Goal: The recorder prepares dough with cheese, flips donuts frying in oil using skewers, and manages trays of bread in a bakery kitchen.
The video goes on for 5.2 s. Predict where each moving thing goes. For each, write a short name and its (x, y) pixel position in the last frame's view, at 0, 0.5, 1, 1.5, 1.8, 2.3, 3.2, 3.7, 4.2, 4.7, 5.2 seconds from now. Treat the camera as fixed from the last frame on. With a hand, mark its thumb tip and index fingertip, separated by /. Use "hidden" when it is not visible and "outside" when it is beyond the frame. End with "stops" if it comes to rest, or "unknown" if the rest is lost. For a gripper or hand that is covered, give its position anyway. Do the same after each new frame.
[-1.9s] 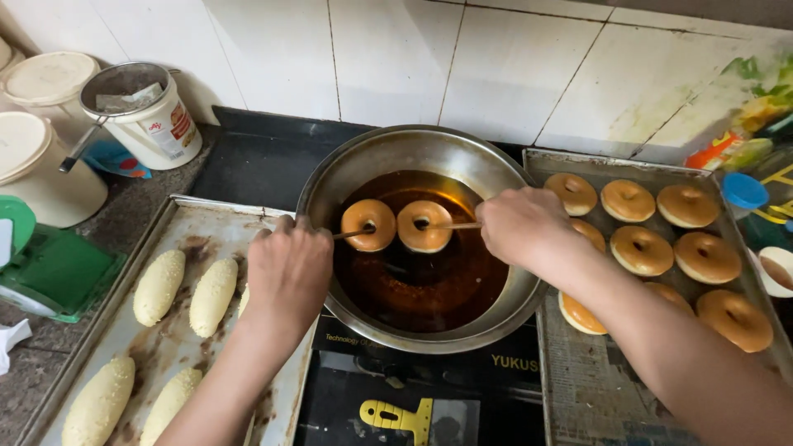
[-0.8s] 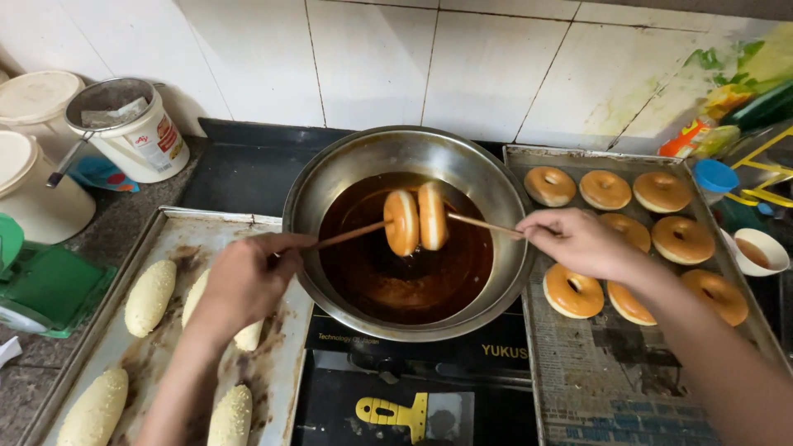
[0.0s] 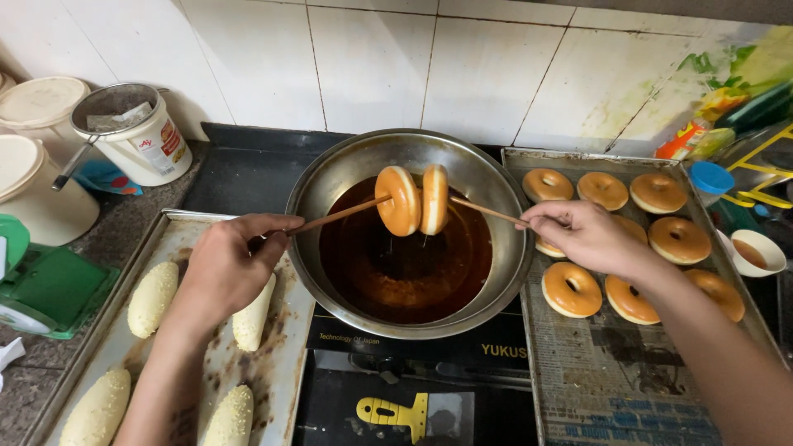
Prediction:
golden fried donut: (398, 201) (399, 204) (397, 205) (401, 186) (407, 193) (414, 190) (410, 191) (397, 217) (419, 249) (435, 262) (482, 285)
golden fried donut: (434, 199) (436, 201) (438, 205) (442, 177) (444, 183) (452, 174) (452, 179) (441, 213) (457, 232) (468, 231) (510, 245)
wooden chopstick: (337, 216) (338, 218) (338, 218) (338, 206) (343, 211) (350, 209) (355, 206) (350, 229) (370, 266) (389, 291) (445, 320)
wooden chopstick: (487, 211) (488, 211) (491, 214) (494, 192) (498, 196) (509, 192) (505, 198) (486, 225) (502, 244) (517, 246) (572, 271)
left hand: (276, 247)/(298, 227) (278, 252)/(299, 232) (277, 250)/(296, 231) (277, 245)/(294, 223) (288, 254)/(304, 230) (292, 250)/(309, 226) (297, 242)/(312, 218) (304, 261)/(318, 242) (329, 293)/(342, 275) (349, 334)/(362, 310) (405, 376)/(412, 341)
right hand: (536, 224)/(520, 224) (534, 224)/(519, 223) (536, 228)/(524, 232) (546, 216)/(531, 210) (549, 217)/(535, 211) (557, 216)/(541, 213) (552, 223)/(537, 221) (526, 240)/(512, 239) (535, 257)/(527, 256) (563, 263)/(546, 259) (606, 293)/(592, 286)

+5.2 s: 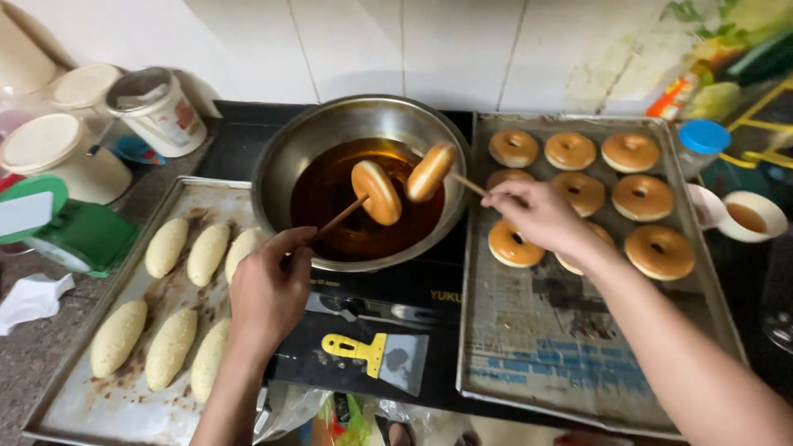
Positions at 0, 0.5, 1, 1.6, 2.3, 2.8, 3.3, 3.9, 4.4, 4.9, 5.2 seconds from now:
golden fried donut: (377, 192) (522, 307) (535, 316) (542, 312) (551, 312) stops
golden fried donut: (430, 172) (636, 308) (653, 344) (626, 317) stops
wooden chopstick: (338, 218) (491, 315) (522, 318) (537, 314) (536, 316) (577, 251) (358, 249) (264, 291) (307, 267) (309, 280) (309, 280)
wooden chopstick: (468, 185) (687, 334) (700, 366) (671, 330) (683, 336) (605, 248) (365, 247) (268, 290) (311, 267) (313, 279) (313, 279)
yellow-handled metal scraper: (375, 354) (375, 354) (375, 354) (375, 354) (375, 354) (375, 354) (375, 354) (375, 354) (375, 354) (387, 363) (391, 368)
left hand: (299, 258)/(311, 235) (431, 345)/(447, 322) (471, 330)/(475, 323) (490, 316)/(487, 316) (476, 322)/(480, 313) (517, 320)/(522, 291) (366, 355)/(362, 327) (305, 337)/(316, 331) (332, 313)/(342, 313) (375, 366)/(377, 347) (378, 364)/(375, 357)
right hand: (495, 201)/(488, 197) (736, 384)/(721, 376) (735, 399)/(723, 393) (721, 350)/(713, 355) (731, 359)/(734, 372) (568, 298)/(553, 289) (374, 300)/(361, 296) (336, 323)/(332, 324) (391, 338)/(384, 341) (437, 352)/(426, 353) (449, 362)/(438, 364)

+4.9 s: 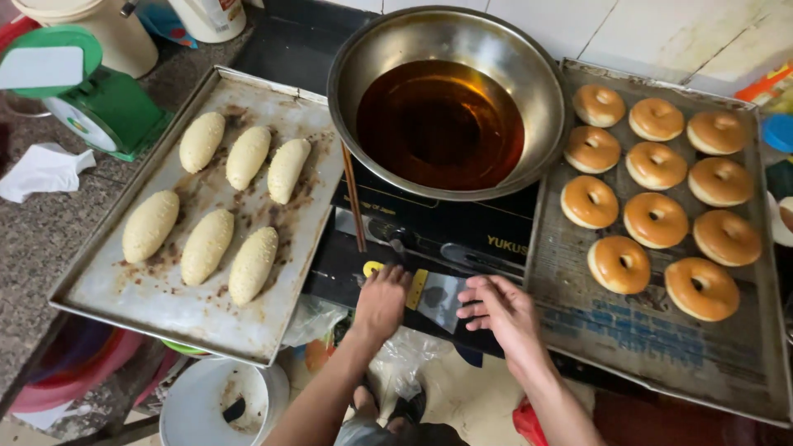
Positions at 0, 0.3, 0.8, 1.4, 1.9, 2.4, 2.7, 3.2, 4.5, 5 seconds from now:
yellow-handled metal scraper: (418, 290) (420, 299) (266, 383) (2, 229) (39, 165) (57, 183) (58, 180) (81, 189) (167, 148) (181, 164)
oval raw dough roll: (150, 225) (150, 225) (150, 225) (150, 225) (150, 225) (150, 225) (157, 205) (170, 212) (449, 81) (456, 96)
left hand: (403, 291)/(406, 274) (404, 290)/(401, 283) (262, 399)/(251, 369) (34, 265)/(28, 241) (37, 174)/(64, 174) (66, 195)/(92, 191) (80, 193)/(99, 194) (106, 206)/(110, 202) (149, 191)/(154, 157) (157, 208)/(157, 179)
right hand: (482, 286)/(468, 285) (495, 298)/(480, 298) (386, 290)/(374, 293) (263, 190)/(260, 195) (220, 177)/(233, 181) (164, 198)/(232, 198) (162, 211)/(227, 201) (178, 217)/(230, 211) (451, 92)/(485, 44) (454, 105)/(472, 58)

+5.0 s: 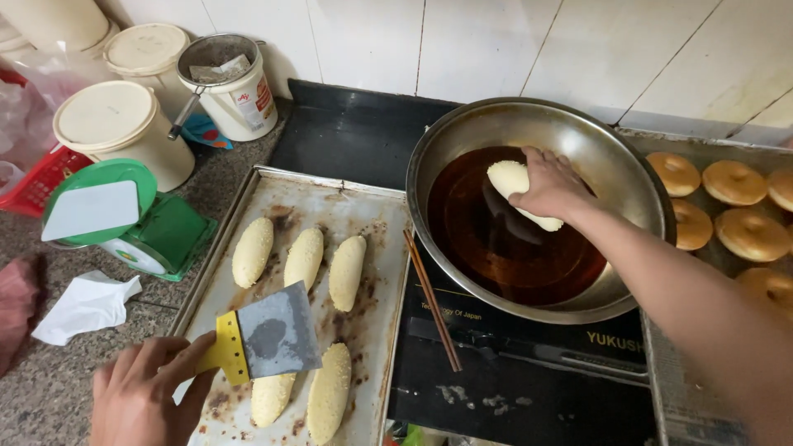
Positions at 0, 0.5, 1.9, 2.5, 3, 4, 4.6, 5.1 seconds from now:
yellow-handled metal scraper: (249, 339) (238, 348) (237, 369) (241, 364) (234, 356) (246, 358) (257, 365) (255, 374)
oval raw dough roll: (523, 195) (518, 195) (527, 169) stops
oval raw dough roll: (271, 395) (271, 395) (295, 365) (297, 367) (299, 355) (511, 215) (510, 224) (530, 232)
left hand: (211, 376)/(210, 341) (198, 384)/(199, 347) (213, 367)/(215, 362) (217, 369)/(218, 361) (205, 370)/(213, 348) (209, 393)/(208, 356) (223, 398)/(222, 361) (224, 393)/(230, 358)
right hand: (516, 200)/(528, 148) (508, 190)/(539, 132) (280, 354)/(340, 325) (285, 360)/(337, 331) (289, 350)/(337, 314) (501, 217)/(512, 163) (491, 226)/(512, 157) (382, 283)/(398, 250)

